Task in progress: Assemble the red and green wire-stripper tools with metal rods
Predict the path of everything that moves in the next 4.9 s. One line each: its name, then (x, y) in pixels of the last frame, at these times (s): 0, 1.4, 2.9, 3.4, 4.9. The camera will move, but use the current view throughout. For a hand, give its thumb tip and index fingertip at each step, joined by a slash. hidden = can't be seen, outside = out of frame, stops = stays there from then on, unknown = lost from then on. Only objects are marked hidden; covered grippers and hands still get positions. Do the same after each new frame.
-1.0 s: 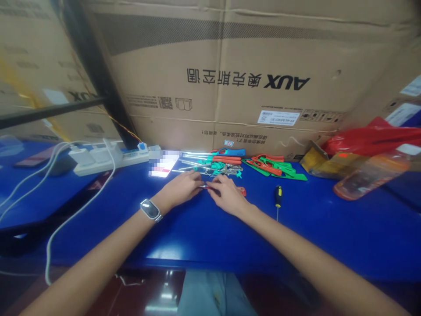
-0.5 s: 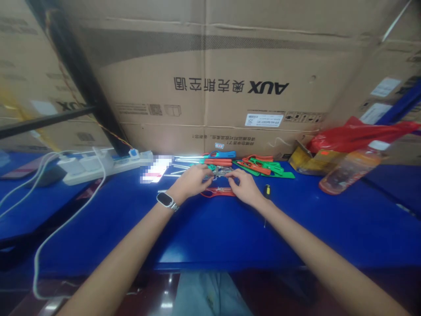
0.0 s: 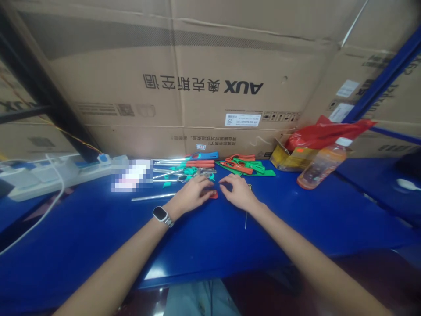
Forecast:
red tool body with metal rod: (205, 195) (205, 195) (205, 195) (205, 195) (186, 199)
left hand: (214, 192)/(215, 188) (188, 185)/(191, 186) (170, 180)/(177, 180) (189, 175)/(189, 179) (170, 196)/(174, 195)
right hand: (221, 186)/(217, 185) (214, 179)/(209, 173) (183, 174)/(182, 176) (197, 169)/(195, 157) (207, 197)/(205, 201)

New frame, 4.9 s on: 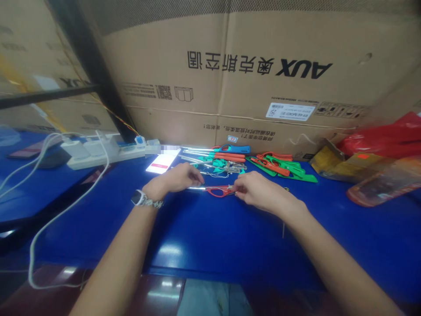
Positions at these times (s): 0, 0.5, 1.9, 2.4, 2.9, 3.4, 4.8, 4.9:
left hand: (201, 185)/(204, 185) (202, 190)/(206, 189) (224, 193)/(223, 192) (220, 192)/(222, 192) (219, 189)/(220, 192) (205, 173)/(204, 175) (221, 189)/(220, 191) (220, 191)/(220, 192)
right hand: (239, 192)/(236, 197) (236, 187)/(231, 190) (234, 192)/(230, 193) (236, 195)/(225, 191) (240, 178)/(235, 178) (231, 171)/(227, 174) (236, 180)/(236, 182) (236, 183)/(235, 184)

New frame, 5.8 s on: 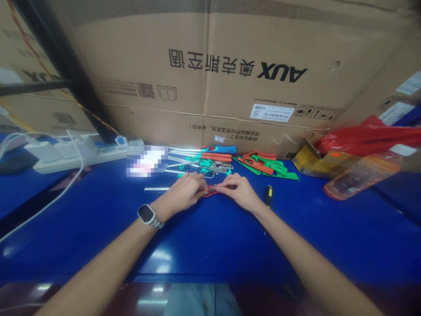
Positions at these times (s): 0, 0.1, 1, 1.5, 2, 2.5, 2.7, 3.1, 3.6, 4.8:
red tool body with metal rod: (208, 191) (209, 191) (207, 192) (208, 190) (211, 190) (202, 189) (201, 189) (201, 190) (200, 194) (202, 195)
left hand: (206, 190)/(206, 194) (207, 189)/(207, 192) (206, 189)/(207, 192) (207, 189)/(208, 193) (209, 196)/(214, 194) (179, 182)/(192, 177) (184, 192)/(191, 185) (186, 189)/(191, 189) (190, 192)/(193, 192) (191, 193)/(194, 193)
right hand: (215, 188)/(214, 188) (216, 189)/(215, 185) (221, 196)/(211, 191) (223, 199)/(212, 190) (222, 199)/(213, 194) (220, 198)/(212, 191) (212, 190)/(206, 183) (197, 191)/(195, 190) (201, 190)/(194, 190) (198, 192)/(197, 194)

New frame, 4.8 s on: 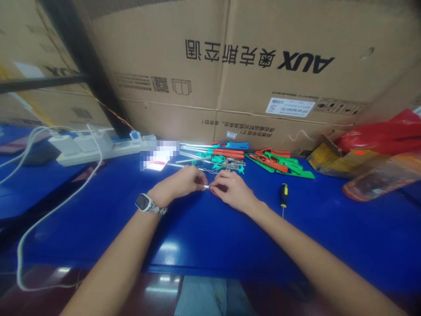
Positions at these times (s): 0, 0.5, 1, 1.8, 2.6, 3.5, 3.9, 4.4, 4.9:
red handle shell half: hidden hidden hidden hidden (270, 159) (241, 172) (227, 178) (223, 184) (223, 186)
left hand: (203, 189)/(207, 188) (204, 186)/(207, 188) (205, 185)/(208, 190) (208, 185)/(211, 178) (255, 157)/(260, 156) (236, 169)/(236, 166) (217, 171)/(217, 172) (197, 179)/(207, 178) (204, 188)/(212, 184)
right hand: (211, 187)/(210, 190) (212, 186)/(210, 189) (211, 188)/(209, 189) (215, 185)/(210, 177) (275, 167)/(272, 161) (258, 171)/(250, 167) (223, 185)/(218, 174) (224, 192)/(221, 182) (225, 194)/(221, 185)

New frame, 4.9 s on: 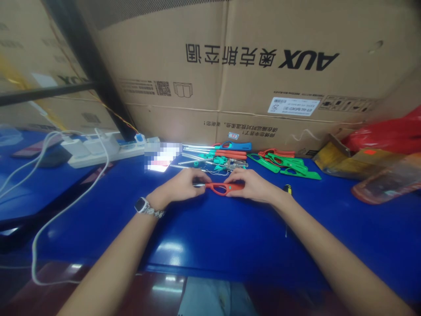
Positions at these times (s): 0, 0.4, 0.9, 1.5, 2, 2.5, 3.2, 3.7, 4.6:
red tool body with metal rod: (217, 189) (217, 189) (216, 188) (217, 188) (216, 186) (214, 171) (219, 174) (208, 178) (194, 170)
red handle shell half: (225, 187) (226, 187) (226, 188) (230, 188) (229, 188) (228, 179) (223, 187) (207, 180) hidden
left hand: (206, 189)/(214, 185) (212, 187)/(214, 187) (210, 187)/(214, 185) (223, 196)/(220, 184) (221, 188)/(221, 185) (217, 171)/(213, 147) (231, 148)/(232, 157) (219, 173)/(212, 183) (198, 167)/(196, 176)
right hand: (227, 195)/(223, 186) (226, 196)/(225, 186) (226, 195)/(231, 189) (230, 188)/(232, 188) (233, 196)/(241, 194) (233, 188)/(243, 189) (221, 192)/(230, 194) (230, 174)/(233, 181) (220, 151)/(218, 156)

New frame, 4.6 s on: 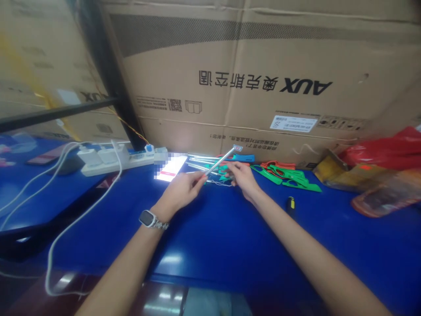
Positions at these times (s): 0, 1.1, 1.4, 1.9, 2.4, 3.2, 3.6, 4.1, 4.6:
red tool body with metal rod: (200, 180) (211, 192) (210, 193) (211, 194) (211, 195) (212, 193) (214, 193) (220, 190) (220, 191)
small green collar: hidden (252, 173) (252, 175) (255, 177) (253, 177) (257, 176) (255, 176) (240, 182) (230, 186)
left hand: (208, 178)/(205, 186) (222, 192)/(216, 197) (221, 192)/(215, 196) (222, 194)/(214, 199) (222, 194)/(214, 200) (221, 194)/(221, 189) (223, 194)/(223, 187) (228, 194)/(227, 190) (225, 193)/(223, 179)
right hand: (227, 163)/(225, 167) (254, 171)/(251, 170) (254, 171)/(255, 176) (254, 173)/(257, 181) (253, 174)/(252, 178) (260, 167)/(259, 185) (258, 165)/(256, 183) (236, 173)/(242, 188) (228, 182)/(231, 187)

